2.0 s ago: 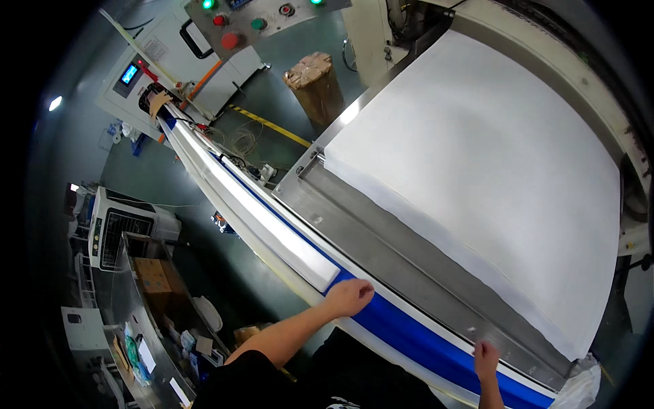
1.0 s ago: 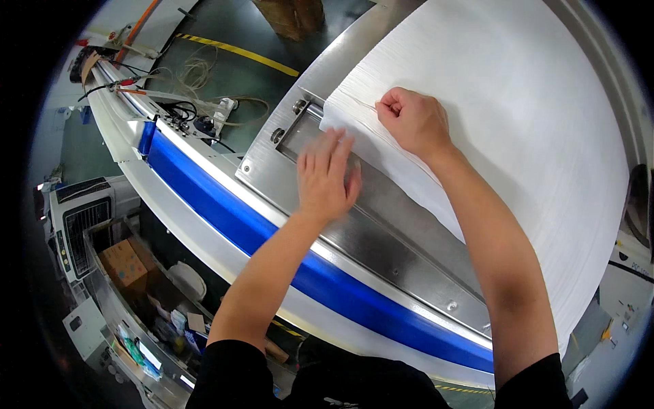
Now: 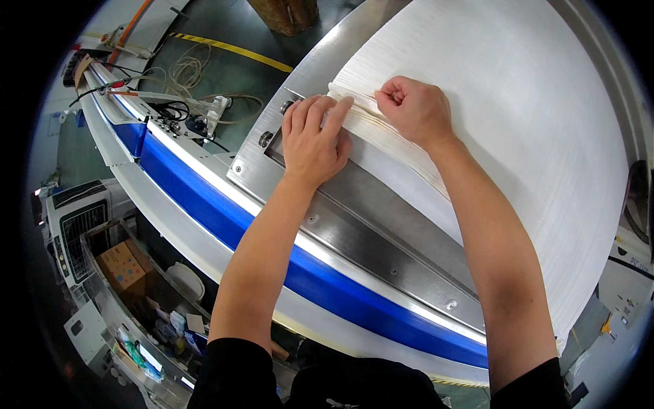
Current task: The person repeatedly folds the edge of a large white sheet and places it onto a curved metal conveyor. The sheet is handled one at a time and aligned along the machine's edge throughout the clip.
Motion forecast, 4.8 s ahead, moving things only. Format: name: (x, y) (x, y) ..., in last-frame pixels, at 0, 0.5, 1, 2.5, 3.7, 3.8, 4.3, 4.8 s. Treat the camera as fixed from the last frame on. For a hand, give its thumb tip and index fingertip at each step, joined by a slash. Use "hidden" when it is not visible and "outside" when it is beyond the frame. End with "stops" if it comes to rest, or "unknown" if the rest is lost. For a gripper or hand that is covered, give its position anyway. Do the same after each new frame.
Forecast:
stack of folded white sheets: (409, 155) (411, 160) (433, 211) (472, 282) (384, 327) (396, 330) (390, 318) (390, 318)
left hand: (337, 131)/(350, 100) (341, 132)/(346, 111) (306, 146)/(325, 123) (258, 97)/(278, 90) (196, 179)/(192, 170) (210, 176)/(211, 160) (251, 178)/(249, 163) (351, 181)/(353, 161)
right hand: (382, 94)/(390, 96) (381, 96)/(389, 96) (430, 197)/(434, 198) (559, 355)/(561, 347) (506, 381)/(509, 379) (500, 382)/(504, 378) (497, 362)/(501, 359) (492, 299)/(492, 296)

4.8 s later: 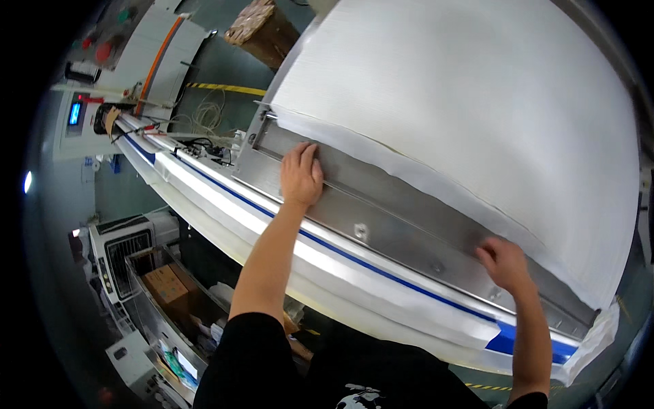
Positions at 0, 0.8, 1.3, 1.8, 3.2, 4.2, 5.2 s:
stack of folded white sheets: hidden (383, 136) (370, 132) (369, 130) (470, 221) (483, 238) (408, 310)
left hand: (317, 162)/(315, 147) (323, 168)/(320, 150) (293, 127)/(291, 103) (291, 128)/(295, 108) (264, 124)/(268, 119) (243, 116)/(252, 110) (232, 213)/(227, 211)
right hand: (484, 254)/(486, 252) (315, 98)/(323, 97) (316, 96)/(322, 96) (316, 94)/(322, 94) (570, 262)/(562, 273) (601, 325)/(603, 314) (555, 368)/(554, 369)

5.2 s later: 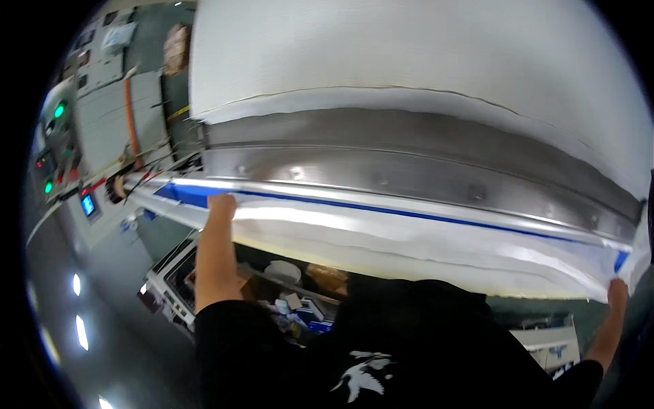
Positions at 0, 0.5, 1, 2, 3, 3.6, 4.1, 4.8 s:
stack of folded white sheets: (419, 237) (445, 239) (139, 202) stops
left hand: (227, 205)/(225, 205) (224, 187)/(222, 178) (270, 201)/(265, 191) (318, 205)/(315, 198) (318, 209)/(316, 200) (172, 137)/(171, 131) unknown
right hand: (613, 284)/(612, 286) (594, 284)/(596, 276) (581, 253)/(586, 250) (509, 214)/(510, 205) (494, 224)/(495, 215) (437, 231)/(445, 222) (391, 242)/(398, 238) (395, 230)/(402, 222)

